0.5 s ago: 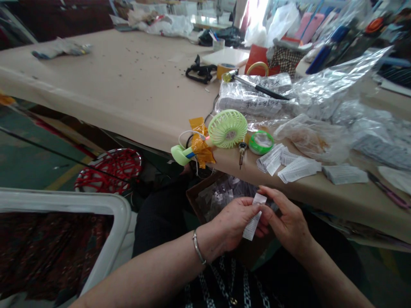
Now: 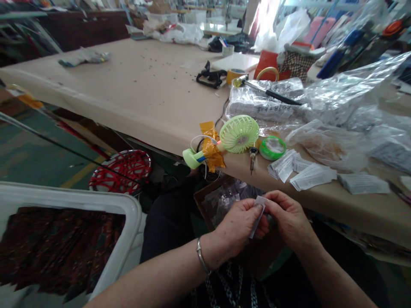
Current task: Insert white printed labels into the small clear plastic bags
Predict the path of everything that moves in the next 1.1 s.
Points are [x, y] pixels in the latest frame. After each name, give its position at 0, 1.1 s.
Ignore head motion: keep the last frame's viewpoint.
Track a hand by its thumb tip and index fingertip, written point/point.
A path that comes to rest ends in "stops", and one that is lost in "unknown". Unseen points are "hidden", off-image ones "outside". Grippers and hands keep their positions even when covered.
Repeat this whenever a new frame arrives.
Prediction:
white printed label: [258, 217] [248, 183]
small clear plastic bag: [269, 216] [251, 190]
left hand: [269, 203]/[269, 217] [248, 178]/[252, 186]
right hand: [262, 201]/[262, 204] [253, 179]/[252, 182]

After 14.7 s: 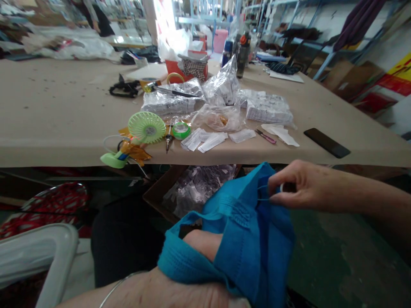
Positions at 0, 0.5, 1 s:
left hand: outside/[265, 251] outside/[264, 306] [244, 276]/[246, 288]
right hand: [273, 201]/[278, 204] [245, 200]/[243, 203] [247, 196]/[247, 201]

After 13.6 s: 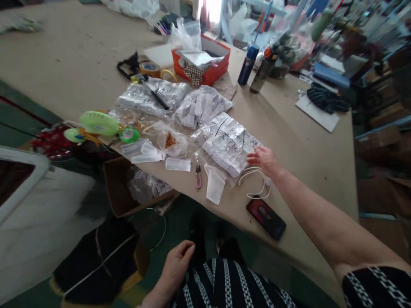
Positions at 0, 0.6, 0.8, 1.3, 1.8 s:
black smartphone: [266, 219] [263, 214] [261, 214] [235, 220] [225, 222]
left hand: [196, 246]/[197, 251] [250, 226]/[250, 225] [254, 230]/[252, 230] [245, 221]/[248, 224] [224, 214]/[236, 227]
right hand: [253, 148]/[250, 149] [268, 230]/[278, 213] [265, 231]/[277, 212] [236, 246]/[245, 216] unknown

